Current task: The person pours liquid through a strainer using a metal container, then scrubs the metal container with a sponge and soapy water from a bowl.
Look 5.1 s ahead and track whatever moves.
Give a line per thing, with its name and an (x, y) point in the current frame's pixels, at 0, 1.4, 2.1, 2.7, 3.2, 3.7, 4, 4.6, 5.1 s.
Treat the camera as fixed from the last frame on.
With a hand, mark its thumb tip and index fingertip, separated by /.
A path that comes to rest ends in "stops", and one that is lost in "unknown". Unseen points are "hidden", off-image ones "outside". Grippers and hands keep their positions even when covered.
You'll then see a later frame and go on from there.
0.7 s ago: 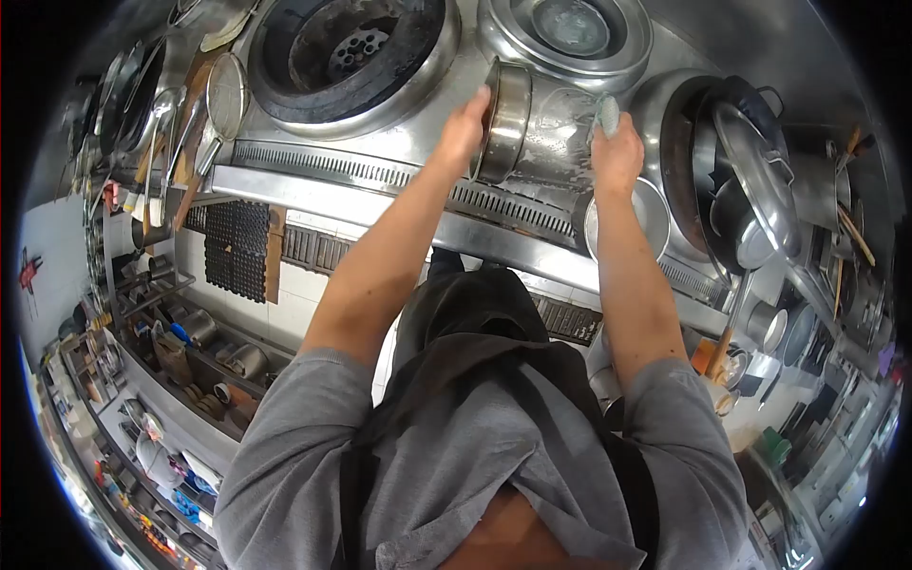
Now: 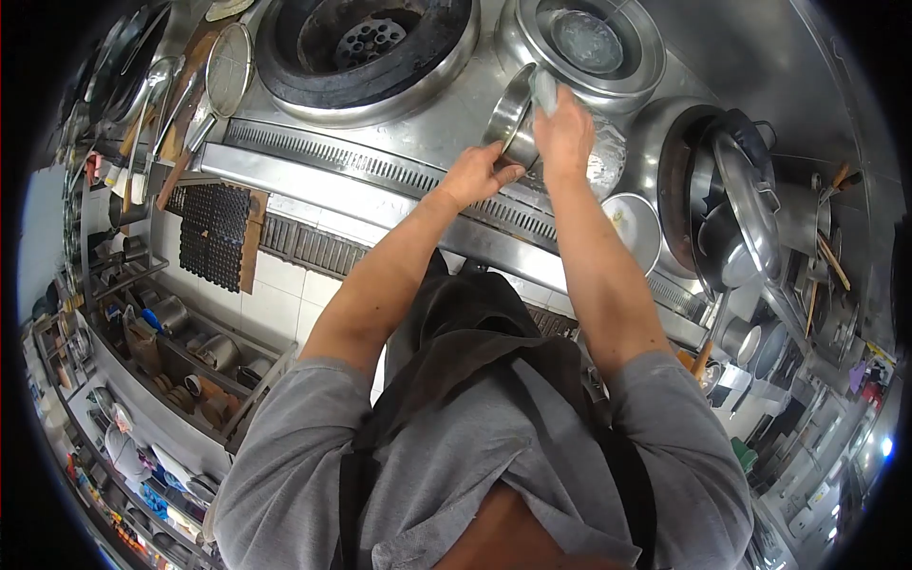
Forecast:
gray-green sponge: (544, 91) (552, 70) (621, 226) (632, 207) (550, 136) (527, 133) (571, 121) (545, 76) (539, 97)
left hand: (521, 170)/(500, 161) (523, 161)/(506, 161) (524, 160)/(507, 155) (525, 159)/(511, 147) (517, 161)/(499, 149) (513, 206)/(506, 199) (519, 188)/(508, 179) (520, 124)/(509, 126) (517, 119)/(508, 121)
right hand: (537, 116)/(553, 103) (551, 93)/(564, 76) (622, 238)/(624, 232) (623, 214)/(632, 209) (541, 146)/(556, 129) (529, 141)/(543, 119) (558, 129)/(578, 122) (540, 98)/(554, 80) (532, 108)/(542, 93)

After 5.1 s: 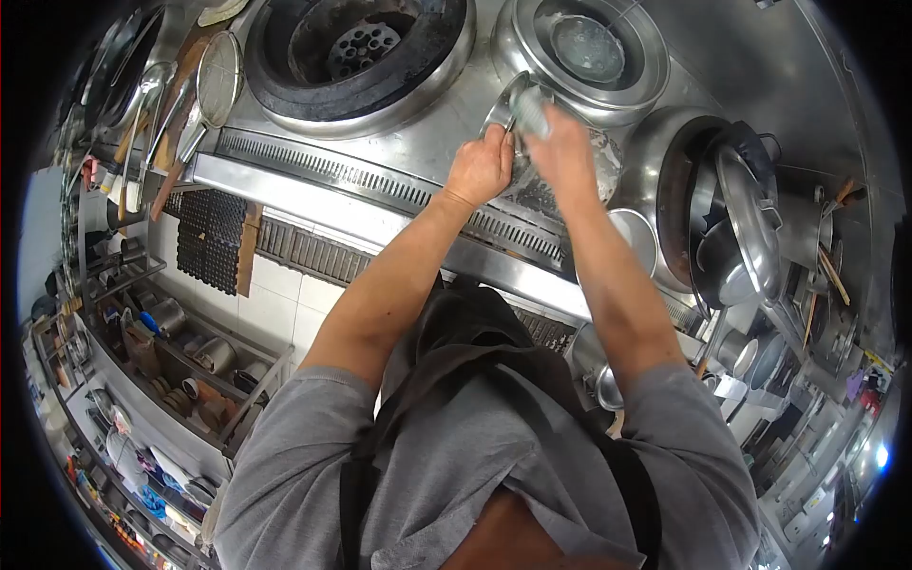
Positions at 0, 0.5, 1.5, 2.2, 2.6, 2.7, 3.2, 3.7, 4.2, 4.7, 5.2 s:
cylindrical steel container: (553, 145) (555, 149) (552, 162) (556, 152) (564, 159) (564, 164) (557, 167) (561, 154) (555, 151) (554, 151) (548, 169)
gray-green sponge: (533, 114) (524, 129) (535, 139) (563, 115) (570, 114) (549, 140) (611, 186) (532, 111) (541, 93) (553, 107) (577, 132)
left hand: (509, 138)/(500, 139) (508, 137)/(499, 137) (508, 157)/(496, 157) (515, 140)/(504, 143) (513, 134)/(503, 138) (513, 135)/(503, 138) (502, 193)/(491, 192) (513, 148)/(502, 151) (512, 145)/(502, 147) (509, 157)/(498, 159) (487, 194)/(475, 194)
right hand: (525, 126)/(536, 110) (522, 138)/(531, 113) (529, 143)/(539, 121) (556, 137)/(573, 119) (558, 140)/(572, 124) (549, 163)/(565, 146) (600, 194)/(619, 186) (536, 127)/(549, 117) (536, 106)/(545, 89) (537, 121)/(556, 99) (571, 149)/(589, 134)

